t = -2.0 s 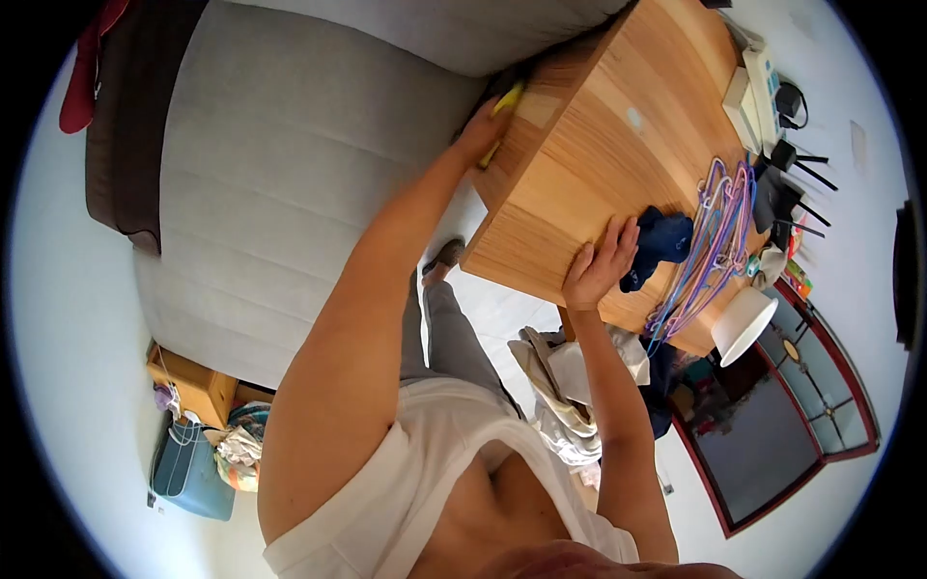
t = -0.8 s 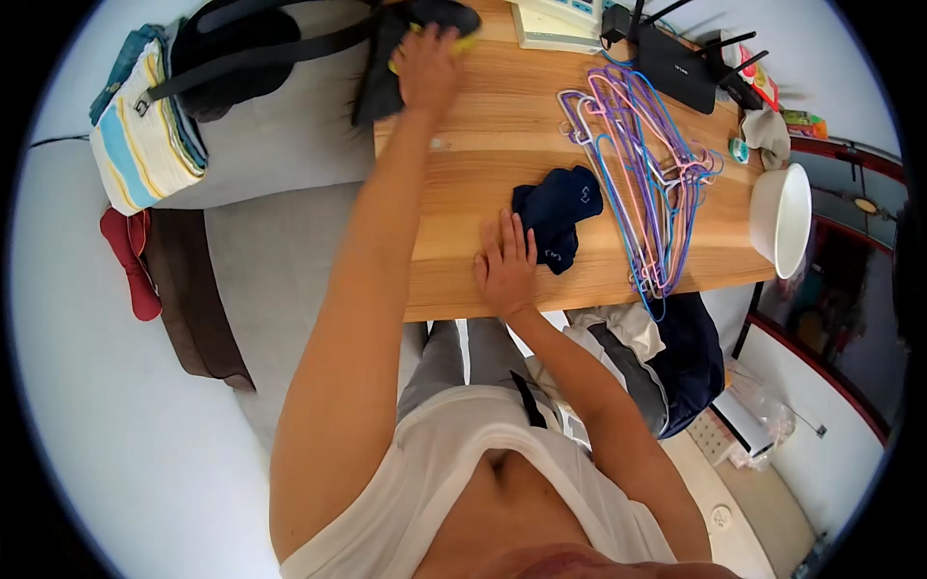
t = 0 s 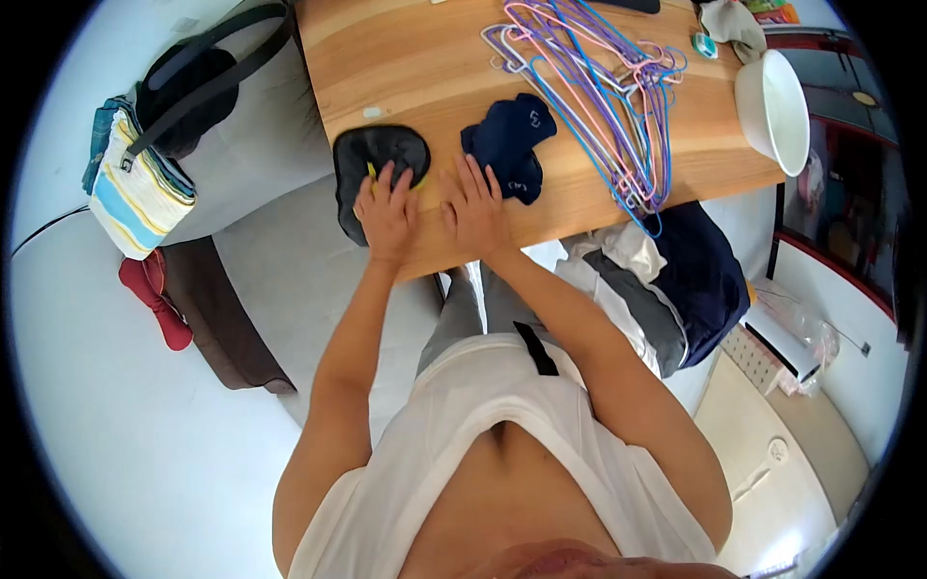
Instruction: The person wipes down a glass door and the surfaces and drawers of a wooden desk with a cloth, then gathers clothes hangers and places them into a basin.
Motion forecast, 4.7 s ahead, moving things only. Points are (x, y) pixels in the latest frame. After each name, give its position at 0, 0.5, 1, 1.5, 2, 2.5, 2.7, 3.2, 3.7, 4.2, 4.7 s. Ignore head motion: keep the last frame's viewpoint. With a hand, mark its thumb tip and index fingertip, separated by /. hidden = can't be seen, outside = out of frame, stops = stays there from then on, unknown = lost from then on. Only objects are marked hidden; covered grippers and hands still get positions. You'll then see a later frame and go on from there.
yellow and dark gray cleaning cloth: (378, 171) (391, 182) (487, 209) (393, 199) (394, 206) (406, 213) (407, 215) (406, 220) (414, 221) (487, 181) (625, 59)
navy blue socks: (510, 142) (513, 150) (570, 145) (436, 80) (424, 76) stops
bunch of colorful clothes hangers: (601, 96) (601, 96) (601, 96) (601, 96) (594, 82) (590, 86) (586, 89) (579, 93) (610, 100) (783, 236) (800, 342)
left hand: (412, 195)/(407, 172) (428, 199)/(427, 177) (516, 251)/(525, 235) (407, 243)/(411, 222) (428, 231)/(424, 210) (438, 239)/(437, 218) (436, 239)/(436, 219) (436, 241)/(435, 221) (448, 255)/(452, 234) (509, 222)/(525, 200) (653, 95)/(662, 81)
right hand: (449, 206)/(445, 173) (497, 180)/(495, 153) (569, 148)/(578, 135) (441, 87)/(465, 61) (638, 131)/(679, 129) (638, 157)/(658, 152) (634, 160)/(651, 158) (622, 162)/(640, 160) (642, 174)/(642, 171) (778, 292)/(761, 268) (746, 407)/(755, 381)

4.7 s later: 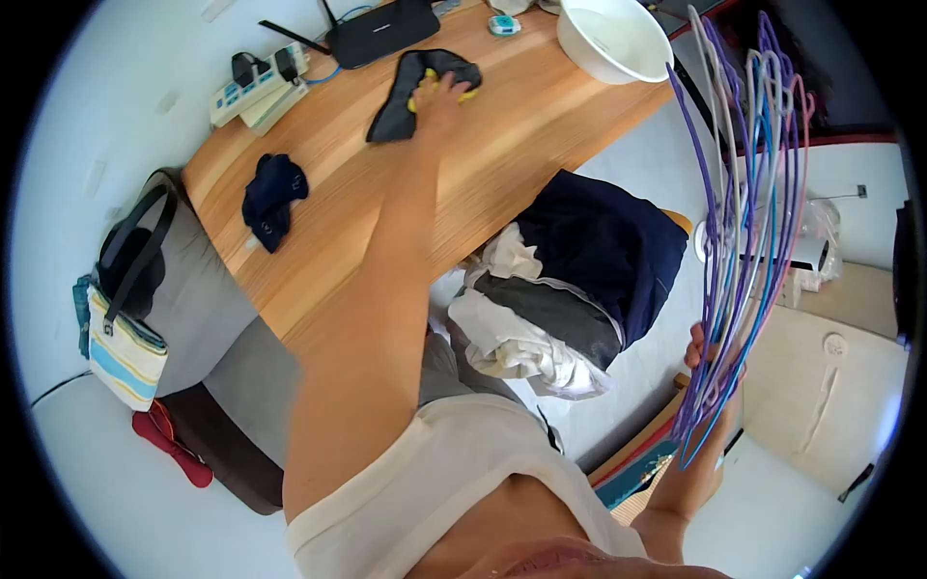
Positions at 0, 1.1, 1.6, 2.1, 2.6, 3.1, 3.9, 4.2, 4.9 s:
yellow and dark gray cleaning cloth: (424, 90) (313, 308) (443, 246) (531, 150) (664, 161) (706, 234) (610, 73) (643, 94) (457, 76)
bunch of colorful clothes hangers: (746, 232) (772, 343) (798, 294) (788, 174) (709, 59) (634, 28) (634, 12) stops
left hand: (466, 104)/(469, 86) (336, 310)/(327, 297) (420, 223)/(401, 206) (514, 119)/(511, 116) (675, 151)/(646, 138) (723, 245)/(698, 230) (605, 49)/(590, 52) (636, 69)/(616, 72) (495, 81)/(469, 69)
right hand: (708, 349)/(710, 312) (737, 402)/(734, 394) (783, 352)/(790, 336) (798, 226)/(802, 201) (735, 70)/(724, 53) (664, 24)/(650, 0) (677, 85)/(664, 69) (679, 81)/(670, 78) (667, 65)/(650, 55)

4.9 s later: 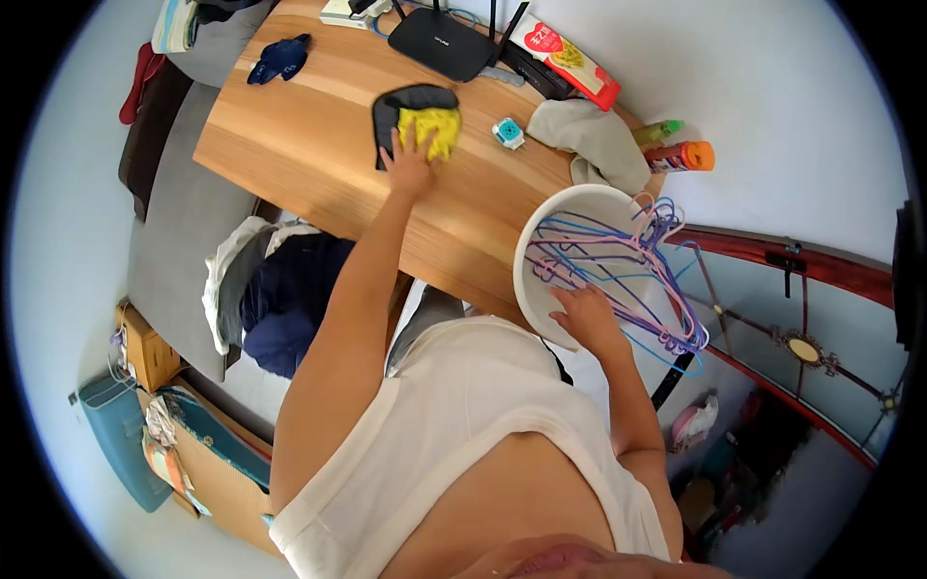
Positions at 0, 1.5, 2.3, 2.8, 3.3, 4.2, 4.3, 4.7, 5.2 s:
yellow and dark gray cleaning cloth: (419, 124) (389, 91) (412, 66) (432, 84) (420, 116) (454, 254) (457, 275) (438, 271) (417, 221)
left hand: (438, 158)/(434, 130) (404, 120)/(408, 96) (434, 81)/(431, 59) (450, 113)/(449, 86) (432, 154)/(434, 126) (473, 290)/(474, 271) (475, 307)/(474, 287) (414, 278)/(431, 266) (433, 344)/(434, 333)
right hand: (554, 318)/(555, 294) (464, 135)/(466, 129) (470, 65)/(469, 68) (472, 67)/(471, 71) (512, 83)/(512, 79) (467, 192)/(473, 171) (458, 225)/(462, 202) (439, 279)/(438, 251) (397, 252)/(399, 216)

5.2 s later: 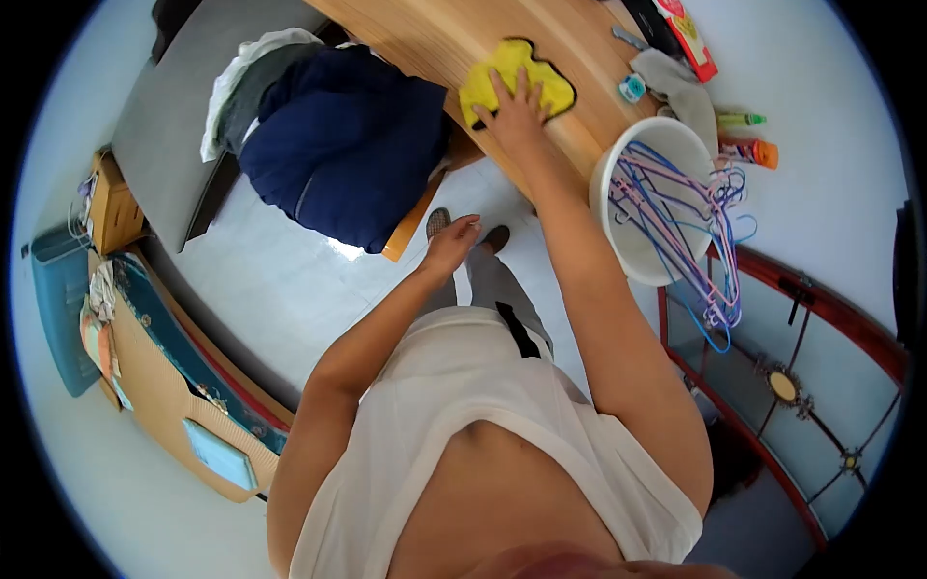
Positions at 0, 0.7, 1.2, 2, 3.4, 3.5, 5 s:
yellow and dark gray cleaning cloth: (514, 84) (559, 219) (602, 282) (522, 186) (522, 331) (527, 313) (513, 161)
left hand: (478, 226)/(477, 218) (500, 256)/(499, 249) (476, 303)/(478, 297) (430, 346)/(434, 338) (505, 324)/(521, 309) (502, 309)/(519, 296) (528, 169)/(516, 156)
right hand: (477, 108)/(495, 72) (555, 253)/(555, 226) (597, 306)/(591, 290) (525, 212)/(507, 196) (533, 348)/(525, 325) (551, 324)/(547, 301) (565, 275)/(561, 254)

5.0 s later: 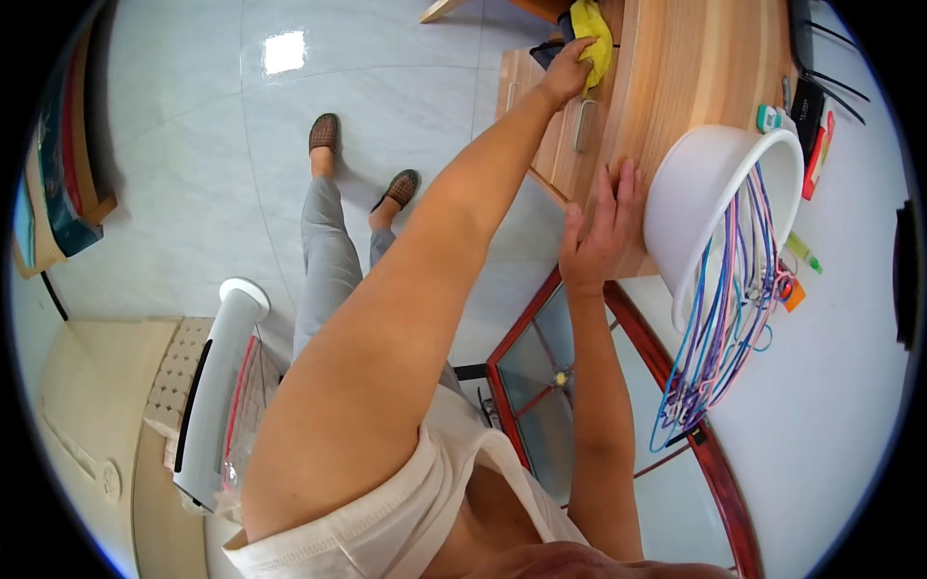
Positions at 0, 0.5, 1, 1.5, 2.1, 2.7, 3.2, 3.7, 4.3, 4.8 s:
yellow and dark gray cleaning cloth: (582, 41) (543, 170) (542, 87) (572, 83) (555, 229) (569, 14) (560, 179) outside (639, 141) (582, 190)
left hand: (590, 63)/(588, 42) (545, 178)/(548, 162) (554, 103)/(548, 83) (578, 77)/(576, 61) (572, 221)/(582, 216) (567, 4)/outside (582, 146)/(598, 158) (716, 54)/(714, 9) (616, 183)/(640, 174) (550, 182)/(543, 147)
right hand: (577, 202)/(604, 167) (567, 206)/(596, 174) (564, 205)/(590, 178) (567, 207)/(585, 185) unknown

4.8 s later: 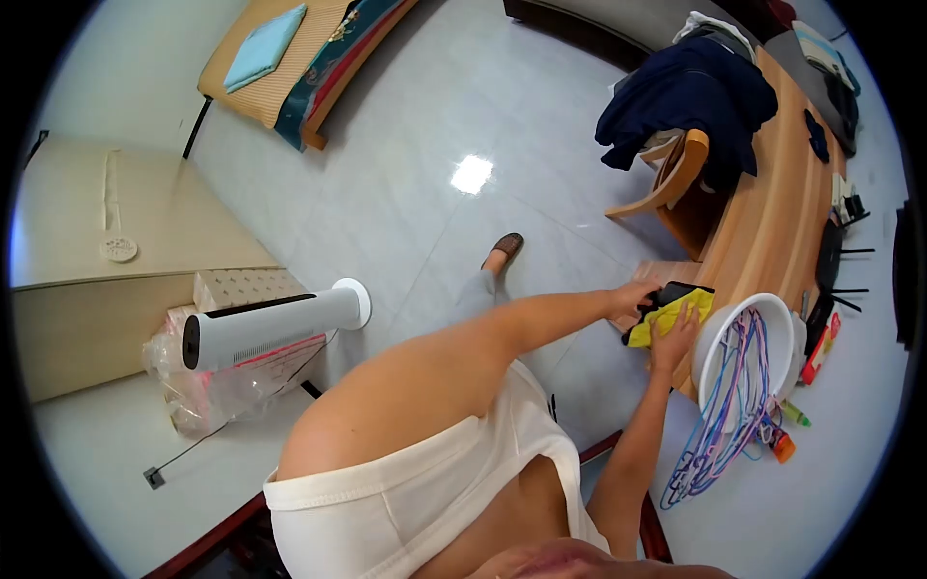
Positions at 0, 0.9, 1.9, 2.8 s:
yellow and dark gray cleaning cloth: (669, 313) (690, 295) (687, 262) (772, 207)
left hand: (663, 286)/(660, 284) (460, 218)/(463, 220) (432, 154)/(435, 159) (496, 153)/(497, 156)
right hand: (660, 319)/(687, 301) (707, 307)/(725, 286) (707, 274)/(730, 262) (621, 237)/(625, 220)

